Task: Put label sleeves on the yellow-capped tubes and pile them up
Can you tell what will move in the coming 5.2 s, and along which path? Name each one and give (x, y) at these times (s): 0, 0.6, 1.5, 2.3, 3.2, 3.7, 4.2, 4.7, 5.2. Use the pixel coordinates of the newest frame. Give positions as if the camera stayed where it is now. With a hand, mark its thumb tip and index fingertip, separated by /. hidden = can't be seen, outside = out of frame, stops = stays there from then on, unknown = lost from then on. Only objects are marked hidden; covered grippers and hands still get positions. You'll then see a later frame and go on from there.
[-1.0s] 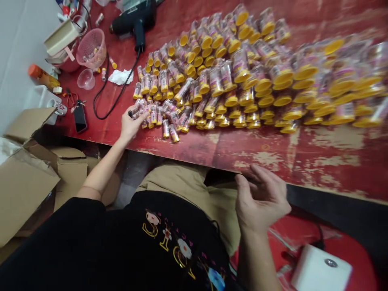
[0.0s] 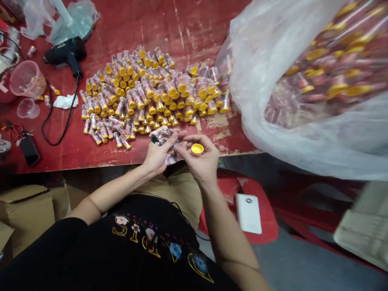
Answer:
stack of label sleeves: (164, 141) (151, 145) (157, 152) (145, 155) (102, 120) (130, 159) (149, 147) (147, 146) (152, 146)
yellow-capped tube: (196, 150) (195, 148) (199, 157) (160, 150) hidden hidden hidden hidden hidden
left hand: (180, 130)/(179, 131) (170, 137)/(161, 141) (174, 141)/(169, 146) (164, 155)/(160, 150) (119, 116)/(115, 119) (137, 151)/(138, 147) (162, 135)/(154, 139) (157, 131)/(155, 139) (160, 130)/(158, 139)
right hand: (181, 143)/(189, 140) (172, 146)/(177, 139) (195, 161)/(215, 145) (165, 158)/(166, 155) (227, 135)/(230, 127) unknown

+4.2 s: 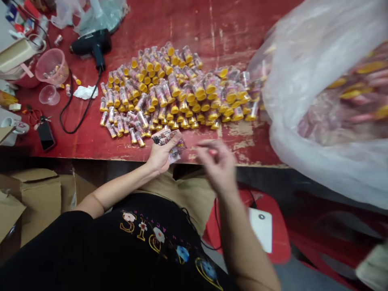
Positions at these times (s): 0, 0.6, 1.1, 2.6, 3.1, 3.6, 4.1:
stack of label sleeves: (169, 143) (166, 142) (171, 143) (156, 142) (129, 94) (166, 133) (178, 137)
yellow-capped tube: hidden (205, 155) (204, 152) (172, 140) hidden hidden hidden
yellow-capped tube: hidden hidden hidden hidden hidden (291, 125) (220, 150)
left hand: (186, 132)/(175, 136) (181, 127)/(175, 136) (183, 127)/(178, 136) (179, 141)/(170, 134) (140, 90)/(136, 93) (175, 119)/(174, 115) (198, 135)/(190, 133)

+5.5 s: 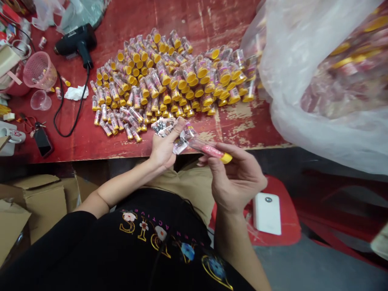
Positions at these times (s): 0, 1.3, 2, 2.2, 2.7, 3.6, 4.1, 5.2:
stack of label sleeves: (168, 132) (173, 141) (170, 143) (171, 144) (172, 144) (179, 144) (175, 146) (180, 150)
yellow-capped tube: (210, 150) (217, 151) (195, 169) (202, 154) (209, 155) (205, 156) (208, 161) (203, 166)
left hand: (187, 120)/(180, 123) (190, 129)/(180, 132) (183, 130)/(173, 133) (182, 130)/(173, 131) (185, 134)/(177, 136) (196, 139)/(188, 135) (189, 136)/(186, 134) (204, 152)/(201, 151)
right hand: (206, 157)/(216, 145) (221, 154)/(221, 145) (201, 154)/(197, 162) (220, 154)/(217, 154) (223, 157)/(222, 150) (212, 169)/(209, 159) (216, 173)/(221, 165) (211, 183)/(214, 178)

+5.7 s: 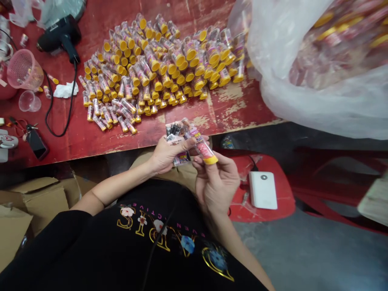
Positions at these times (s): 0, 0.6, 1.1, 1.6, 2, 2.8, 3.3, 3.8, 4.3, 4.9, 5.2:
stack of label sleeves: (177, 140) (173, 139) (148, 134) (143, 147) (143, 147) (159, 145) (187, 136) (185, 134) (183, 133) (182, 134) (186, 134)
yellow-capped tube: (201, 145) (188, 130) (169, 60) hidden hidden hidden hidden hidden hidden hidden hidden
few loose label sleeves: hidden hidden hidden hidden hidden (223, 146) (208, 135) (198, 139) (192, 135) (204, 130) (208, 133)
left hand: (200, 138)/(198, 139) (194, 137)/(185, 134) (149, 121)/(153, 122) (146, 137)/(151, 138) (146, 137)/(151, 139) (168, 136)/(169, 144) (202, 127)/(201, 128) (202, 127)/(201, 125) (192, 124)/(199, 124) (192, 124)/(196, 125) (203, 132)/(192, 129)
right hand: (208, 160)/(208, 153) (193, 139)/(193, 133) (173, 58)/(174, 52) (180, 163)/(181, 155) (173, 162)/(178, 162) (221, 147)/(217, 145) (212, 135)/(211, 132) (208, 133)/(202, 135) (195, 136)/(197, 137) (197, 135)/(202, 137) (200, 137)/(209, 126)

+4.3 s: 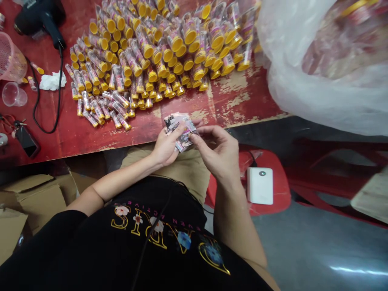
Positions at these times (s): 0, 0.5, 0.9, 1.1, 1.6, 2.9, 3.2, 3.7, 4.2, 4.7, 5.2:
stack of label sleeves: (178, 130) (177, 131) (181, 132) (177, 130) (174, 127) (165, 121) (168, 127) (163, 130) (164, 132) (164, 133) (166, 130)
few loose label sleeves: (187, 133) (201, 127) (204, 130) (205, 122) (203, 128) hidden hidden hidden hidden hidden hidden
yellow-capped tube: hidden hidden hidden hidden hidden (372, 11) (246, 108) (247, 125) (240, 133) (234, 138) (201, 132)
left hand: (188, 121)/(195, 121) (187, 121)/(191, 121) (199, 130)/(188, 126) (196, 124)/(191, 123) (181, 112)/(184, 113) (185, 97)/(166, 114) (190, 106)/(171, 121) (186, 113)/(170, 123) (184, 117)/(173, 127) (188, 120)/(174, 131) (195, 126)/(183, 134)
right hand: (190, 135)/(193, 135) (193, 133)/(198, 134) (196, 135)/(206, 122) (203, 126)/(207, 122) (210, 121)/(212, 118) (362, 8)/(370, 11) (237, 119)/(272, 103) (229, 135)/(279, 133) (227, 140)/(280, 117) (222, 147)/(265, 129) (208, 153)/(228, 138)

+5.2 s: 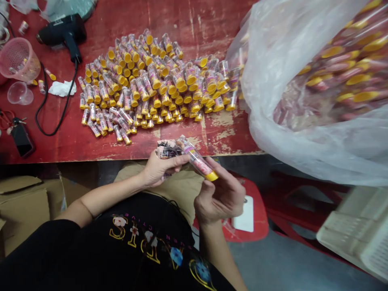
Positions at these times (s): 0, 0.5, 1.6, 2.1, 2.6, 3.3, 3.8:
stack of label sleeves: (168, 152) (166, 151) (149, 151) (143, 154) (176, 144) (168, 145) (174, 144)
yellow-capped tube: (198, 159) (191, 158) (194, 79) hidden hidden hidden hidden
yellow-capped tube: hidden hidden hidden hidden (328, 78) (232, 153) (256, 150)
single label sleeve: hidden hidden hidden hidden hidden (195, 143) (220, 137)
left hand: (194, 155)/(181, 158) (192, 156)/(175, 160) (164, 141)/(161, 142) (156, 142)/(153, 143) (178, 132)/(188, 132) (186, 131)/(178, 137) (203, 134)/(186, 131)
right hand: (202, 178)/(220, 169) (193, 178)/(202, 168) (201, 91)/(201, 88) (319, 77)/(324, 70) (305, 83)/(306, 72) (210, 142)/(210, 141) (242, 136)/(236, 135)

